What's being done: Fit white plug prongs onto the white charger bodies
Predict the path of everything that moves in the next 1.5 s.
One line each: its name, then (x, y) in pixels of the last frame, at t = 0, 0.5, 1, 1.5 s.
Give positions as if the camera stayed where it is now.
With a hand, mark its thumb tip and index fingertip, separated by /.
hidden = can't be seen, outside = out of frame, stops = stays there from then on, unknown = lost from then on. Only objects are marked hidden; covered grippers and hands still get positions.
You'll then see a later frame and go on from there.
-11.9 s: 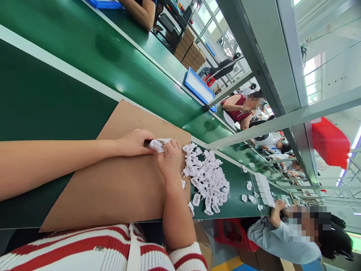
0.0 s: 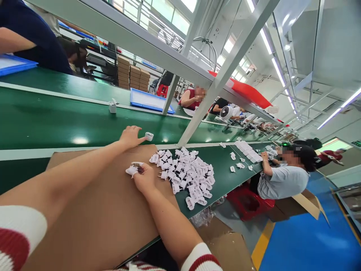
handful of white plug prongs: (133, 170) (146, 161) (137, 173) (127, 179)
white charger body: (149, 136) (141, 146) (74, 213) (34, 224)
right hand: (128, 170)/(130, 164) (143, 159)/(144, 158) (131, 171)/(137, 163) (129, 180)/(121, 174)

